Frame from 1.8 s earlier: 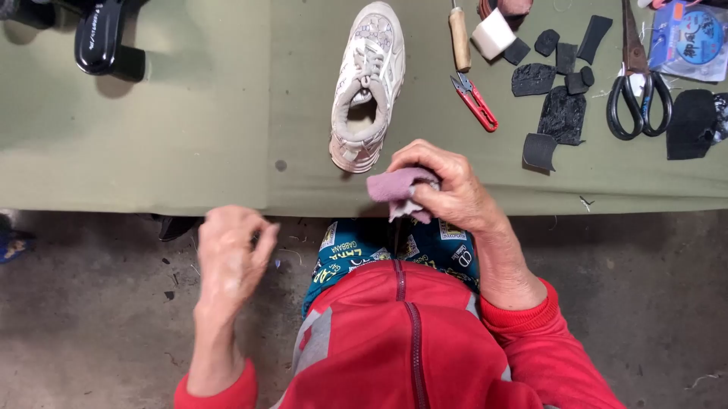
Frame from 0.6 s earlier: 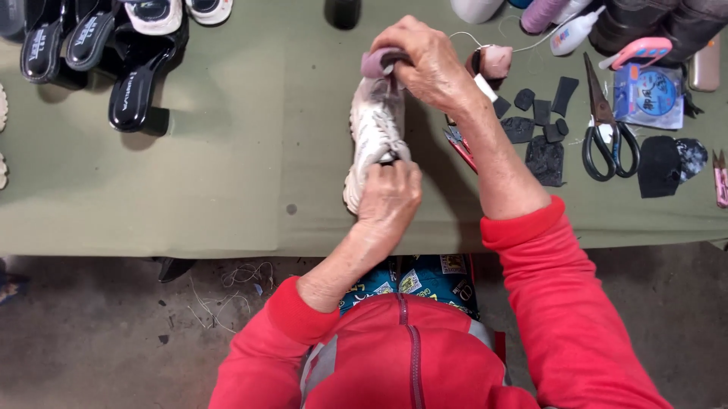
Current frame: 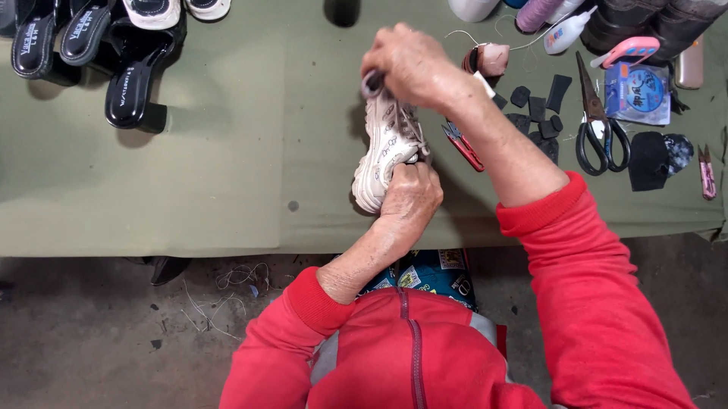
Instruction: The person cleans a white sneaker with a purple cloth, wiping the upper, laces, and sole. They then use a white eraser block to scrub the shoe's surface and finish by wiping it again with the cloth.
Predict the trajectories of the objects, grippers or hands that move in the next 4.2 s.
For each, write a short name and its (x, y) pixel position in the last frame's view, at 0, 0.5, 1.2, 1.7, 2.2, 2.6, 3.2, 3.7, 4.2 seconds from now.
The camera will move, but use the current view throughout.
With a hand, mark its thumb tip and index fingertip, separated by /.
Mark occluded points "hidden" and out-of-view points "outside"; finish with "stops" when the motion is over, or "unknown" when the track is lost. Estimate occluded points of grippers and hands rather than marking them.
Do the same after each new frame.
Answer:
white sneaker: (387, 142) (385, 148) (385, 132) (378, 140) (378, 140) (383, 127) (380, 131) (383, 125) (383, 126)
purple cloth: (373, 83) (370, 136) (418, 69) (406, 79) (435, 102) (428, 119) (420, 147) (422, 166) (437, 167)
left hand: (417, 180)/(421, 183) (417, 181)/(423, 174) (405, 173)/(410, 171) outside unknown
right hand: (383, 73)/(366, 79) (378, 125)/(364, 133) (442, 66)/(412, 64) (429, 83)/(412, 70) (455, 94)/(443, 82) (433, 115)/(442, 84) (421, 148)/(421, 129) (419, 166)/(419, 152) (438, 164)/(438, 155)

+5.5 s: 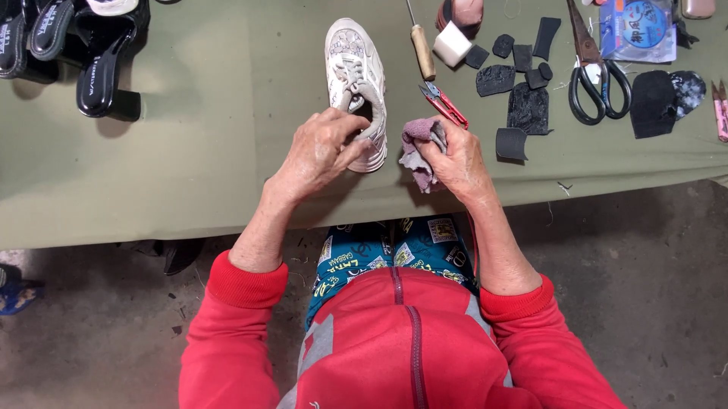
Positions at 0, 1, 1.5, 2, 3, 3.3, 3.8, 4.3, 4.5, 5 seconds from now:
purple cloth: (421, 150) (390, 171) (365, 183) (321, 174) (316, 87) (307, 100) (306, 90) (288, 57) (314, 97) (412, 65)
left hand: (366, 146)/(368, 126) (383, 120)/(389, 108) (370, 190)/(364, 159) (301, 168)/(292, 148) (310, 93)/(312, 72) (296, 97)/(300, 81) (294, 78)/(302, 67) (271, 49)/(280, 33) (301, 78)/(281, 66) (364, 127)/(336, 110)
right hand: (416, 141)/(415, 132) (394, 173)/(397, 162) (378, 190)/(366, 174) (365, 159)/(404, 96) (366, 146)/(395, 101) (368, 148)/(395, 101) (367, 146)/(395, 100) (369, 148)/(399, 98) (359, 159)/(402, 91) (412, 71)/(410, 38)

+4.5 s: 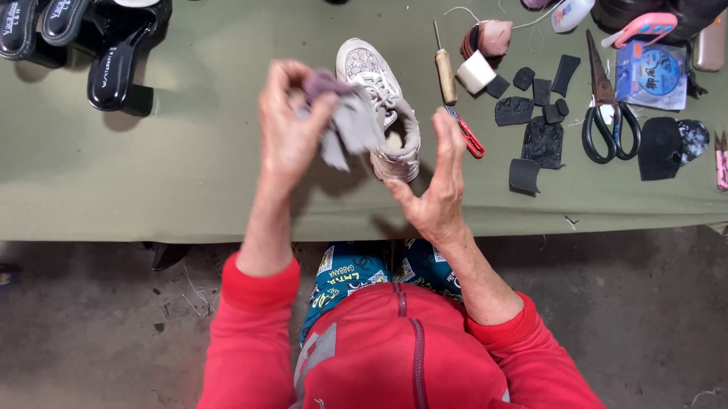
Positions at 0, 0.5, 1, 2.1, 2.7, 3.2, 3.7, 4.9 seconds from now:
white sneaker: (382, 105) (374, 110) (378, 108) (377, 111) (373, 114) (372, 113) (365, 117) (378, 118)
purple cloth: (346, 116) (446, 96) (401, 46) (412, 87) (412, 128) (422, 149) (418, 171) (476, 159)
left hand: (335, 97)/(317, 82) (390, 148)/(360, 127) (390, 138)/(361, 125) (367, 151)/(350, 135) (379, 148)/(340, 106) (352, 137)/(336, 91) (334, 130)/(313, 87) (381, 149)/(363, 145)
right hand: (385, 182)/(434, 120) (445, 100)/(450, 70) (398, 46)/(389, 42) (423, 90)/(409, 72) (418, 134)/(401, 113) (420, 146)/(418, 123) (420, 157)/(413, 148) (467, 155)/(473, 128)

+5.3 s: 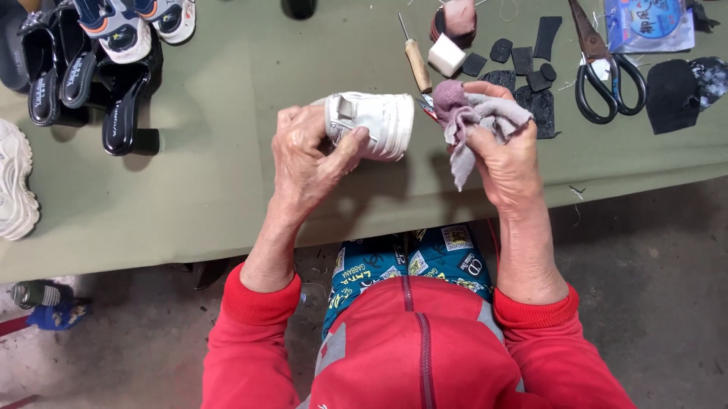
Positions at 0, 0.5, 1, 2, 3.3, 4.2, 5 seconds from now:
white sneaker: (366, 125) (368, 116) (359, 117) (363, 139) (359, 140) (362, 135) (366, 132)
purple cloth: (472, 120) (428, 110) (458, 99) (439, 108) (411, 134) (421, 132) (421, 122)
left hand: (363, 132)/(342, 143) (366, 132)/(350, 146) (342, 117)/(338, 119) (345, 121)/(349, 129) (332, 127)/(340, 128) (333, 122)/(346, 117) (365, 108)/(348, 49)
right hand: (453, 121)/(468, 91) (422, 117)/(426, 73) (440, 103)/(438, 82) (428, 96)/(432, 78) (406, 127)/(407, 112) (408, 122)/(412, 107) (421, 117)/(418, 98)

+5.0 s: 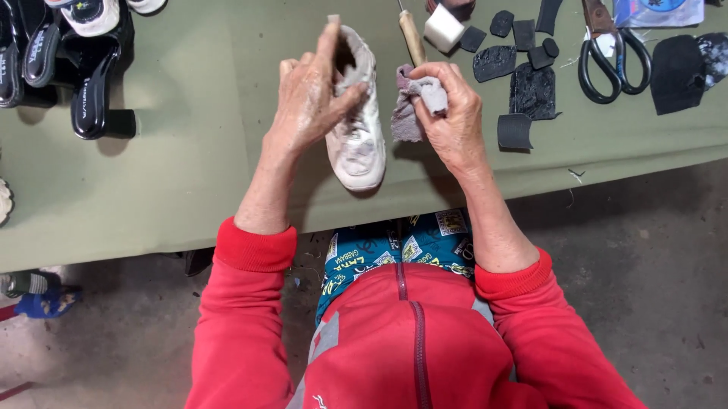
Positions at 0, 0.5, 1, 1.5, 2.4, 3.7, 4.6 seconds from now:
white sneaker: (357, 114) (360, 115) (353, 139) (344, 141) (349, 148) (332, 134) (331, 115)
purple cloth: (415, 102) (431, 103) (403, 100) (414, 98) (416, 114) (400, 135) (392, 133)
left hand: (355, 88)/(336, 21) (355, 94)/(367, 54) (337, 122)/(350, 80) (320, 122)/(326, 76) (324, 116)/(329, 79) (307, 101)/(309, 72) (345, 114)/(327, 69)
right hand: (416, 97)/(413, 76) (430, 95)/(431, 69) (402, 111)/(389, 91) (395, 112)/(404, 91) (406, 124)/(401, 104) (397, 143)/(387, 128) (395, 135)/(385, 131)

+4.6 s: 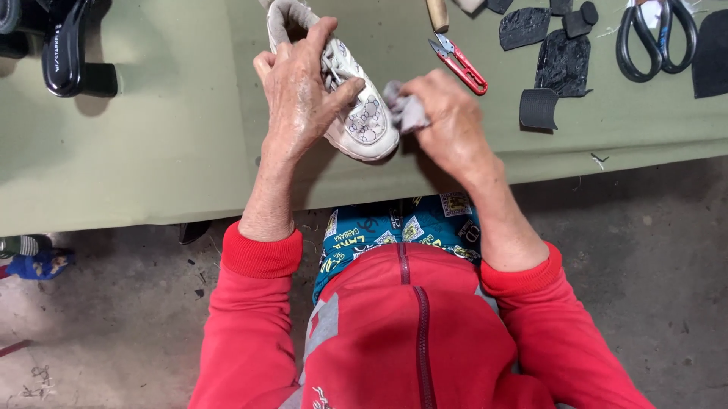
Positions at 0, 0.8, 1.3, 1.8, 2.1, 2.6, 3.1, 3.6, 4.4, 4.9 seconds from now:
white sneaker: (339, 85) (338, 84) (333, 91) (338, 89) (339, 95) (350, 93) (351, 91) (353, 90) (345, 82) (363, 75)
purple cloth: (405, 109) (378, 141) (446, 97) (432, 101) (391, 111) (426, 93) (423, 86) (424, 85) (375, 104) (426, 68)
left hand: (354, 86)/(336, 32) (349, 79)/(336, 34) (347, 68)/(324, 37) (335, 101)/(322, 56) (325, 103)/(333, 61) (326, 115)/(343, 55) (325, 120)/(340, 54) (324, 117)/(340, 51) (316, 110)/(332, 48) (324, 88)/(339, 32)
right hand: (409, 111)/(398, 107) (395, 136)/(374, 124) (438, 110)/(436, 80) (426, 113)/(421, 86) (399, 112)/(380, 85) (415, 96)/(418, 69) (409, 83)/(414, 67) (420, 84)/(416, 69) (364, 107)/(364, 85) (408, 64)/(413, 49)

